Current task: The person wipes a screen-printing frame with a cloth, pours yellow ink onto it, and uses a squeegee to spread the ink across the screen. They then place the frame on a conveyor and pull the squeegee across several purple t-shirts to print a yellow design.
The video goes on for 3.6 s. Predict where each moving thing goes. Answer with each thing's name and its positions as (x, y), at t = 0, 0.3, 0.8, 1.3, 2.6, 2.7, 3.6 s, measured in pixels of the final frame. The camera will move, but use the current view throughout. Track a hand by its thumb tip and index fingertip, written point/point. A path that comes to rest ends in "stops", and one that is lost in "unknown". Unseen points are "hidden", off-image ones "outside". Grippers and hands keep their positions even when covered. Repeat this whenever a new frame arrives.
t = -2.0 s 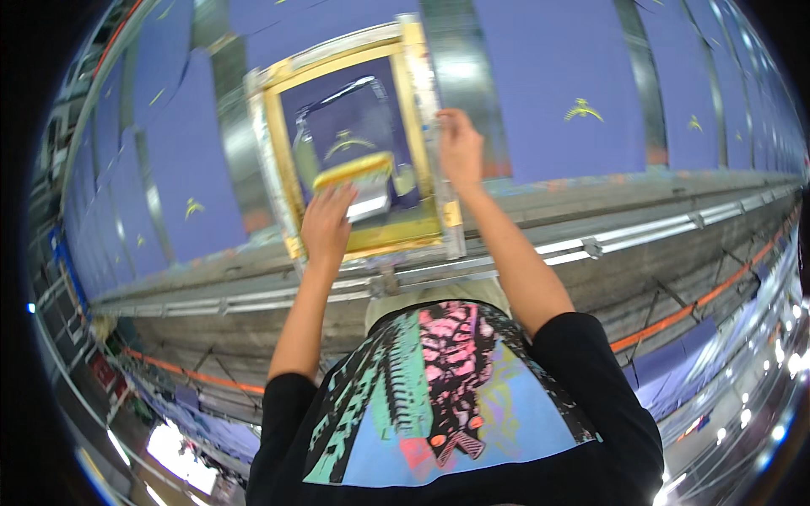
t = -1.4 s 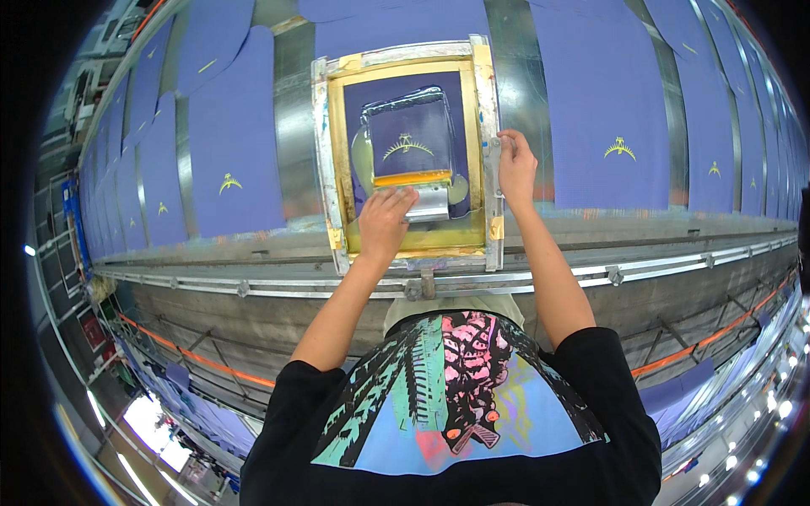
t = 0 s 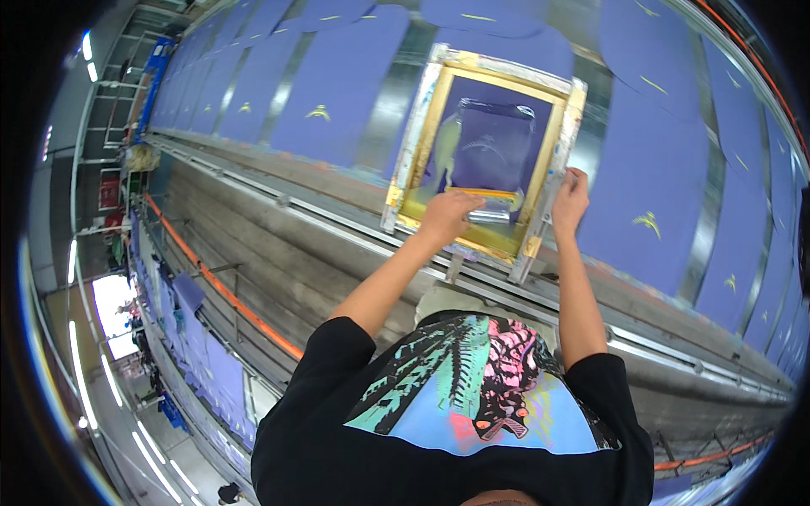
metal screen-printing frame with yellow tape: (485, 158) (475, 161) (479, 159) (481, 157) (348, 124) stops
metal squeegee with orange blade: (481, 207) (463, 214) (492, 117) (486, 151) (339, 163) (335, 166) (349, 130)
left hand: (467, 219)/(483, 201) (447, 234)/(463, 213) (473, 128)/(490, 119) (468, 156)/(484, 144) (328, 180)/(339, 162) (325, 181)/(334, 163) (338, 135)/(348, 128)
right hand: (570, 173)/(571, 171) (560, 171)/(560, 171) (559, 172)/(560, 172) (562, 171)/(562, 172) (407, 122)/(413, 122) stops

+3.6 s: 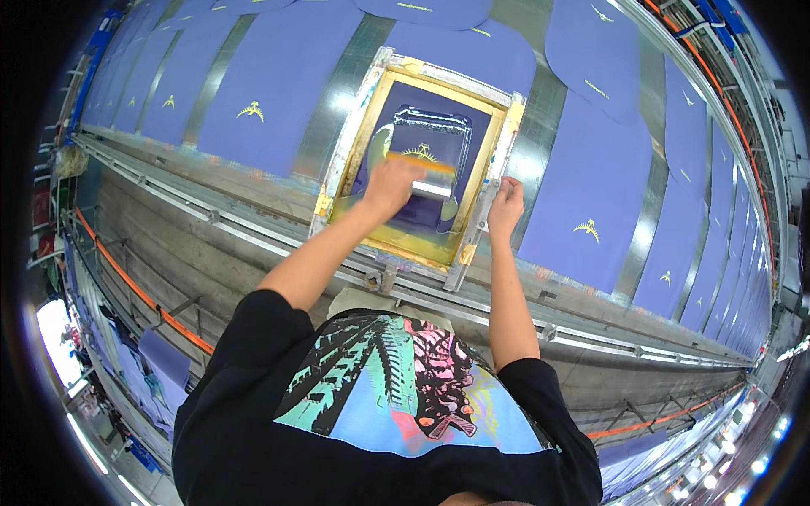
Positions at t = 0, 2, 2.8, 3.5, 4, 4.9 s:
metal screen-printing frame with yellow tape: (419, 168) (311, 125) (413, 190) (411, 189) (409, 186) (262, 121)
metal squeegee with orange blade: (423, 176) (267, 183) (312, 223) (312, 223) (310, 218) (236, 160)
left hand: (405, 179)/(421, 173) (260, 204)/(269, 181) (302, 237)/(308, 228) (299, 240)/(311, 225) (298, 233)/(312, 217) (223, 177)/(230, 156)
right hand: (505, 181)/(504, 181) (376, 116)/(383, 116) (477, 215)/(482, 214) (472, 209)/(478, 207) (466, 201)/(473, 201) (328, 120)/(332, 120)

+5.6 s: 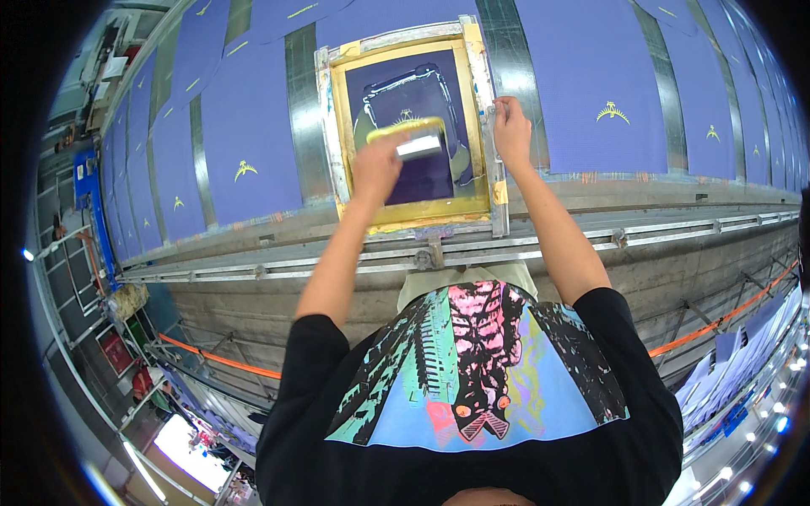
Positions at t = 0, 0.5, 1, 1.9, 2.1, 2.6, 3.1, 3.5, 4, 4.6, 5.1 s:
metal screen-printing frame with yellow tape: (410, 133) (411, 128) (413, 128) (272, 166) (249, 170) (256, 172) (255, 172) (250, 173) (253, 172) (223, 176) (232, 176)
metal squeegee with orange blade: (408, 139) (410, 156) (410, 88) (282, 208) (265, 211) (260, 218) (253, 167) (243, 135) (263, 198) (239, 217) (241, 224)
left hand: (396, 163)/(405, 137) (398, 169)/(412, 155) (392, 99)/(402, 82) (281, 223)/(280, 204) (264, 230)/(263, 212) (258, 234)/(260, 218) (247, 178)/(254, 166) (236, 148)/(239, 133) (254, 212)/(259, 199) (234, 234)/(235, 216) (234, 246)/(235, 228)
right hand: (499, 103)/(498, 102) (502, 104)/(502, 101) (497, 104)/(497, 103) (329, 132)/(333, 129) (298, 142)/(302, 138) (303, 141)/(307, 137) (302, 143)/(307, 141) (295, 144)/(301, 140) (299, 140)/(302, 136) (268, 153)/(270, 148) (269, 154)/(272, 151)

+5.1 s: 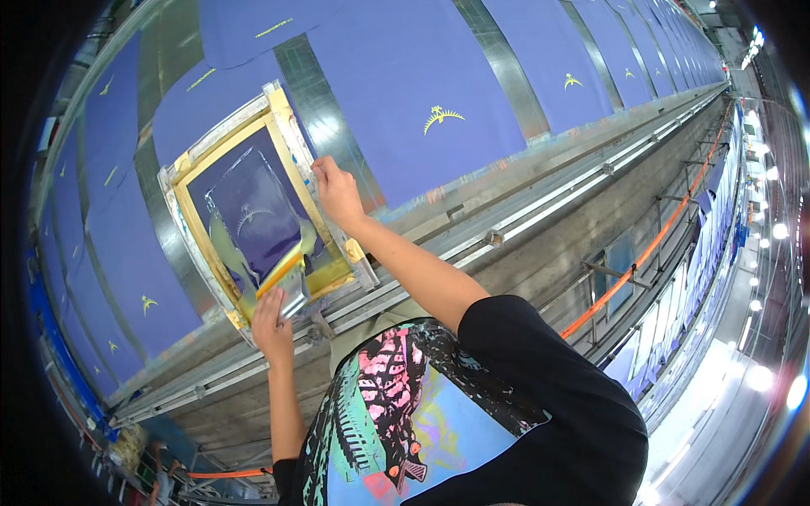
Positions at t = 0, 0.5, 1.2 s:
metal squeegee with orange blade: (285, 282) (235, 193) (239, 175)
left hand: (281, 318)/(280, 290) (228, 211)/(231, 186) (226, 192)/(234, 171)

